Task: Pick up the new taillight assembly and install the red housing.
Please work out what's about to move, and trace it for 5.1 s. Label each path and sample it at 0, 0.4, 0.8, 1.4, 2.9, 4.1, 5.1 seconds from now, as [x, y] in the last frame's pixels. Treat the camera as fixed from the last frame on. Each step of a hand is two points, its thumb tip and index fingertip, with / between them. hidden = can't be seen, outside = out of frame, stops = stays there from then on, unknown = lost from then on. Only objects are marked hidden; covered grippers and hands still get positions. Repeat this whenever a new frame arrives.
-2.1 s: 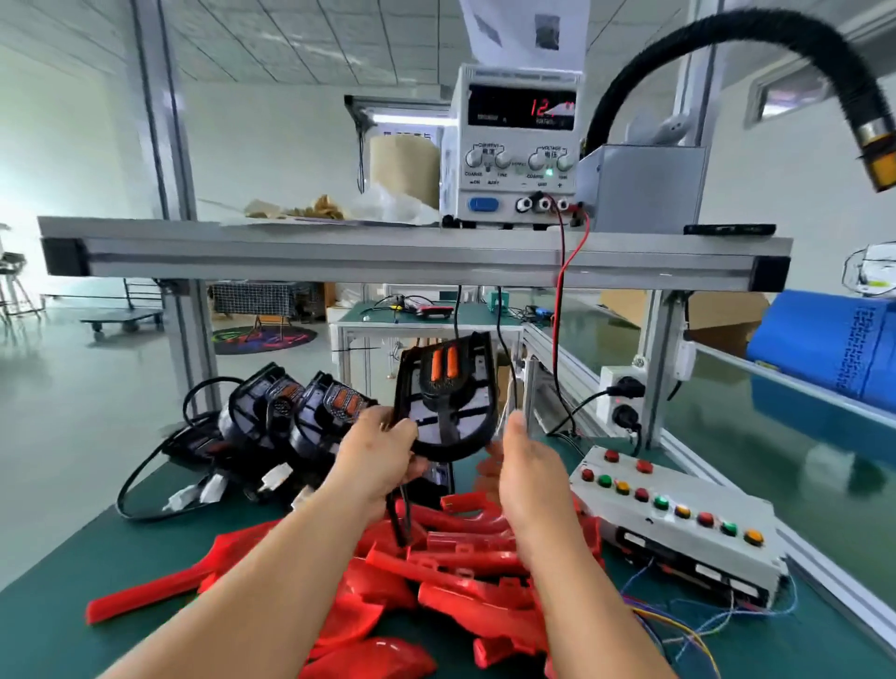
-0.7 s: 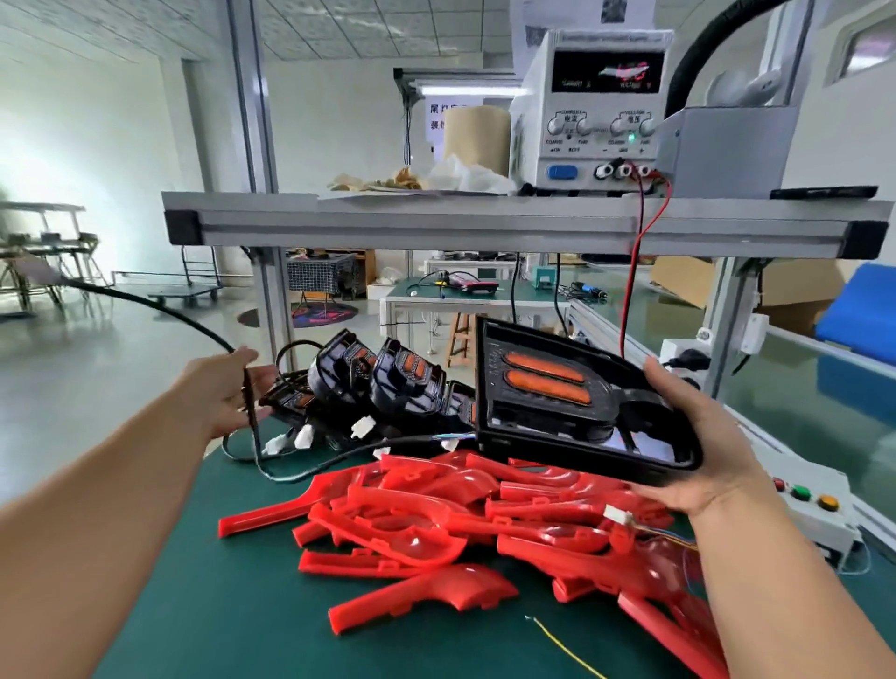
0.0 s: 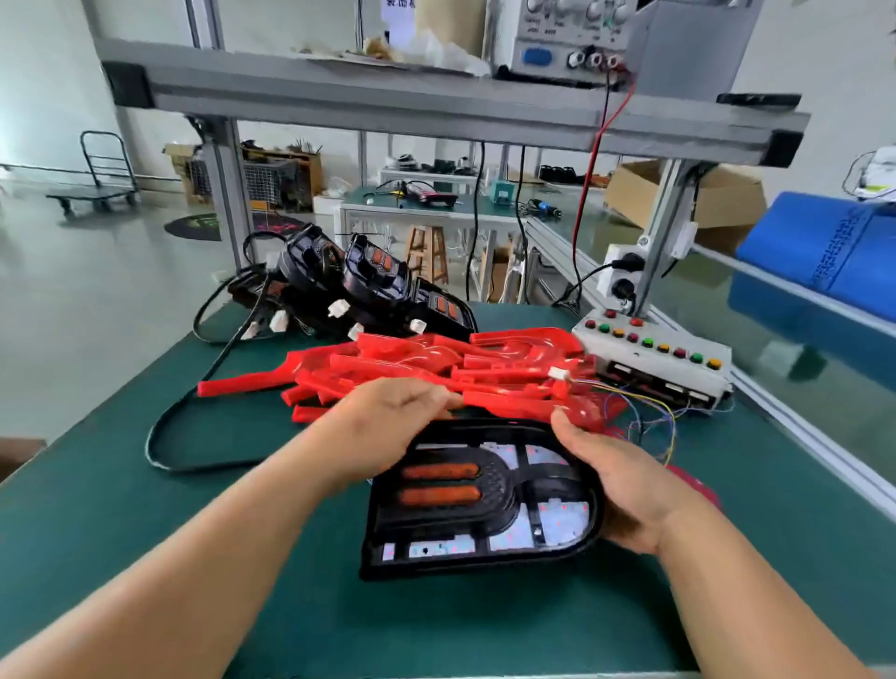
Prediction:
black taillight assembly: [480, 497] [492, 516] [493, 512] [498, 483] [499, 479] [483, 446] [491, 444]
curved red housing piece: [685, 483] [685, 483] [672, 483] hidden [559, 516] [521, 484] [525, 473]
left hand: [443, 391]/[468, 404] [447, 414]/[463, 398] [431, 424]/[454, 398] [445, 377]/[460, 362] [438, 483]/[457, 441] [410, 485]/[432, 456] [376, 432]/[433, 441]
right hand: [546, 411]/[504, 438] [664, 421]/[671, 475] [655, 508]/[657, 462] [762, 524]/[697, 440] [564, 496]/[621, 524] [556, 474]/[542, 444] [565, 460]/[552, 454]

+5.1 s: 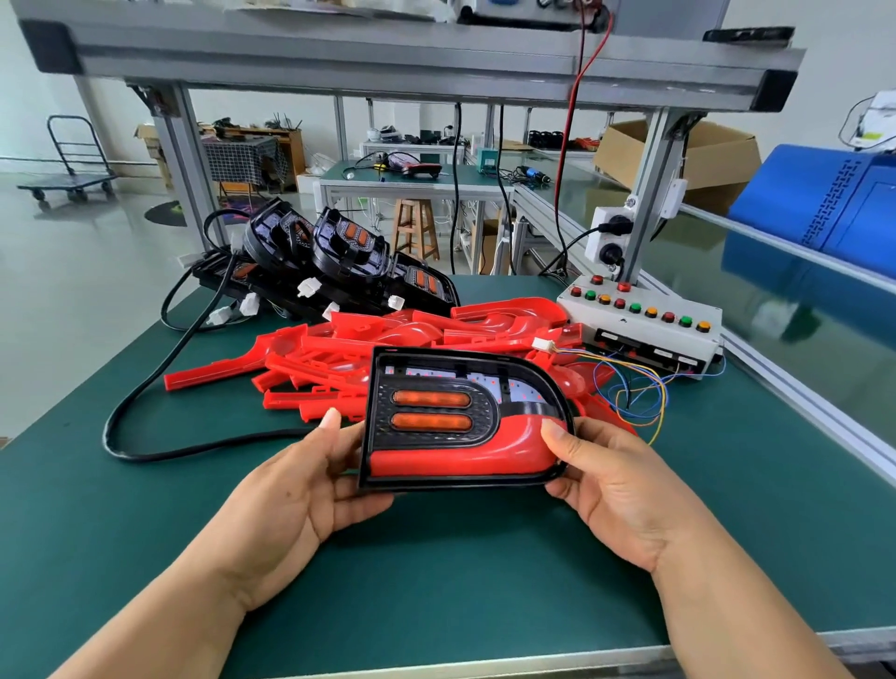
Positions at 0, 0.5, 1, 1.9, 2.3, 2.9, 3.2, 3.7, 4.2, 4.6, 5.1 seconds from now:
black taillight assembly: [463, 421] [464, 420] [463, 430] [448, 441] [449, 441] [449, 443] [450, 441] [450, 441] [441, 444] stops
curved red housing piece: [473, 456] [473, 464] [472, 470] [453, 484] stops
curved red housing piece: [388, 332] [388, 332] [388, 332] [395, 335] [380, 324] [464, 376] [479, 391] [476, 397] [469, 393] [464, 389] [460, 393]
left hand: [339, 415]/[404, 421] [390, 455]/[407, 424] [392, 465]/[415, 441] [372, 361]/[390, 329] [368, 316]/[375, 296] [441, 362]/[471, 345] [465, 380]/[489, 361] [462, 391]/[485, 372] [440, 389]/[477, 365] [413, 380]/[432, 353] [404, 390]/[420, 372]
right hand: [543, 434]/[532, 428] [534, 439]/[526, 428] [533, 434]/[525, 431] [510, 444]/[512, 427] [510, 441]/[512, 426] [516, 438]/[508, 433] [523, 438]/[511, 437] [521, 440]/[516, 436] [516, 390]/[516, 432] [516, 396]/[510, 432] [519, 401]/[507, 424]

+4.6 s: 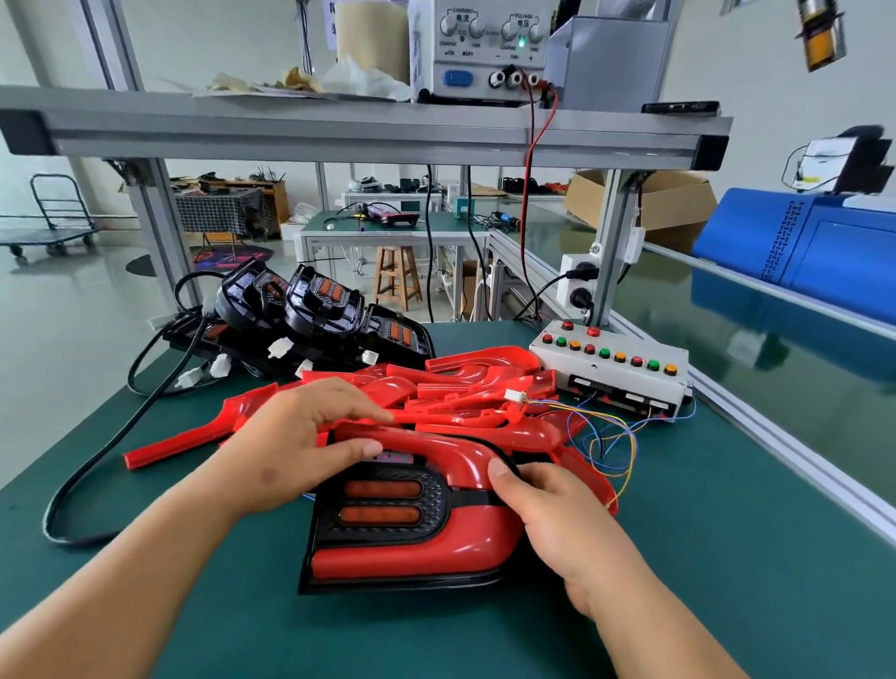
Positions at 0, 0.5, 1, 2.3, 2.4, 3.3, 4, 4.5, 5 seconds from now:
black taillight assembly: [416, 511] [413, 509] [413, 510] [424, 501] [417, 472] [400, 467] stops
curved red housing piece: [424, 554] [424, 548] [424, 549] [434, 546] [428, 518] [414, 509] [457, 597] stops
curved red housing piece: [434, 451] [431, 454] [431, 455] [440, 446] [432, 420] [412, 419] stops
left hand: [381, 445]/[400, 416] [372, 456]/[389, 436] [371, 456]/[387, 439] [364, 434]/[385, 422] [354, 413]/[375, 395] [347, 406]/[357, 396] [344, 389]/[360, 396] [321, 392]/[363, 389] [343, 395]/[366, 399]
right hand: [487, 455]/[484, 492] [490, 460]/[481, 484] [494, 454]/[488, 471] [495, 452]/[490, 460] [484, 425]/[483, 431] [454, 418]/[445, 410] [447, 402]/[445, 406] [457, 402]/[446, 408] [456, 412]/[447, 412]

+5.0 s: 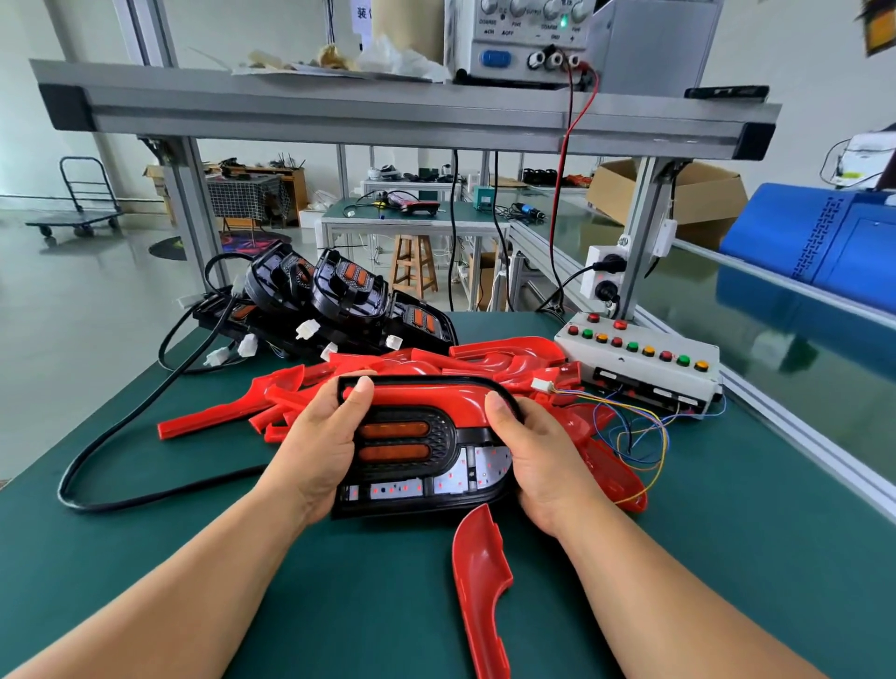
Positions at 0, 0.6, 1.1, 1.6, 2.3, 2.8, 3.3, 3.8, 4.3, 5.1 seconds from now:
curved red housing piece: [480, 584] [480, 584] [480, 584] [480, 584] [510, 546] [383, 445] [417, 463] [400, 455] [424, 474] [432, 471]
left hand: [373, 376]/[395, 382] [376, 376]/[395, 385] [364, 377]/[388, 388] [363, 363]/[372, 371] [504, 542]/[523, 532] [374, 422]/[370, 424] [391, 448]/[357, 425] [354, 463]/[365, 436] [378, 507]/[376, 478] [361, 465]/[376, 415]
right hand: [486, 398]/[474, 399] [484, 397]/[474, 402] [486, 402]/[474, 406] [510, 374]/[461, 392] [512, 374]/[464, 395] [506, 373]/[474, 385] [479, 408]/[470, 395] [480, 406]/[472, 396] [481, 407]/[475, 398] [486, 398]/[477, 386]

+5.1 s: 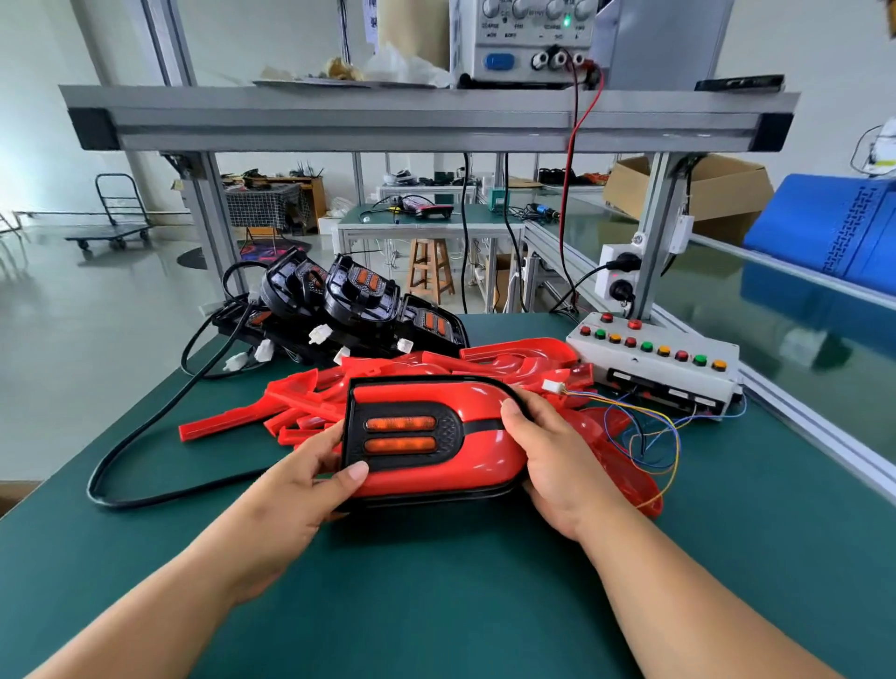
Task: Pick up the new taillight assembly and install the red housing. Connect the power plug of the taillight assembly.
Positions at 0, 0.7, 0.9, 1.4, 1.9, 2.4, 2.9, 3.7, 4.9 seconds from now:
black taillight assembly: [434, 440] [448, 423] [447, 422] [438, 421] [441, 427] [444, 424] [446, 401] [449, 404] [448, 462]
curved red housing piece: [442, 473] [452, 463] [453, 462] [448, 463] [449, 474] [451, 464] [447, 442] [450, 444] [455, 498]
curved red housing piece: [445, 395] [460, 381] [459, 379] [452, 377] [454, 386] [458, 379] [465, 362] [469, 366] [466, 420]
left hand: [369, 466]/[384, 417] [391, 447]/[404, 385] [385, 447]/[389, 381] [368, 341]/[399, 374] [366, 359]/[382, 406] [372, 352]/[422, 392] [417, 444]/[419, 392] [411, 431]/[421, 387] [168, 367]/[175, 359]
right hand: [494, 400]/[485, 387] [511, 381]/[505, 392] [509, 381]/[504, 395] [504, 385]/[502, 394] [515, 379]/[497, 415] [520, 373]/[506, 405] [483, 405]/[499, 377] [490, 440]/[499, 383] [544, 361]/[564, 420]

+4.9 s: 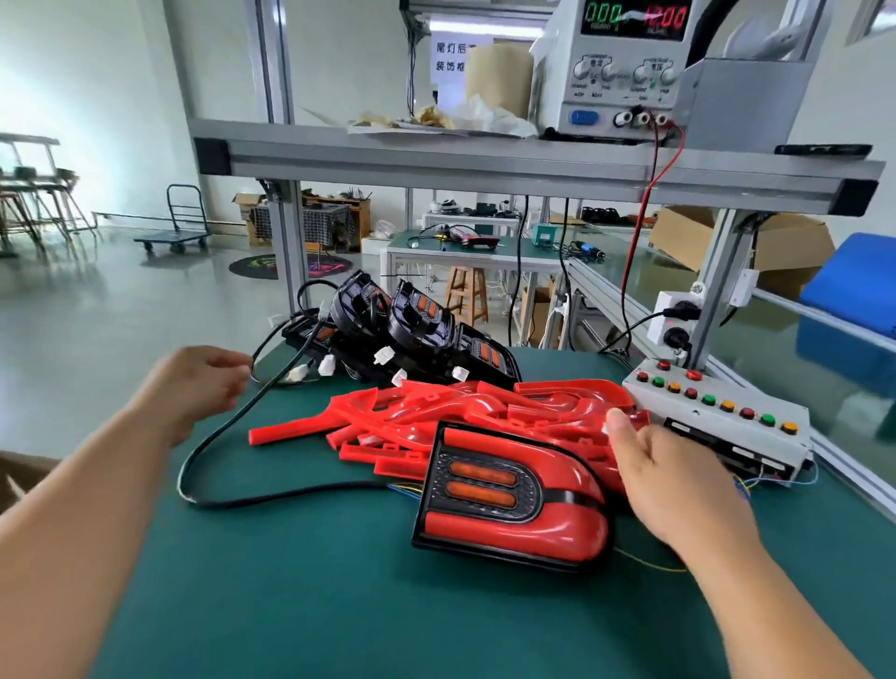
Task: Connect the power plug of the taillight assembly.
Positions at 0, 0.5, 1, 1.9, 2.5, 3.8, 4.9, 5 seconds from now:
white plug on black cable: hidden [297, 372] [294, 248] [562, 389] [562, 400] [580, 380] [570, 400] [571, 408]
white connector with colored wires: hidden [613, 431] [616, 418] [587, 395] [591, 395] [598, 387] [588, 403] [588, 410]
left hand: [247, 373]/[252, 367] [289, 373]/[288, 361] [280, 291]/[286, 286] [563, 391]/[583, 374] [558, 378]/[569, 389] [578, 363]/[569, 393] [543, 355]/[549, 346] [508, 356]/[519, 333]
right hand: [615, 407]/[628, 468] [634, 428]/[649, 459] [644, 424]/[644, 443] [605, 396]/[605, 409] [607, 397]/[609, 411] [620, 385]/[610, 402] [608, 397]/[608, 419] [612, 403]/[607, 417]

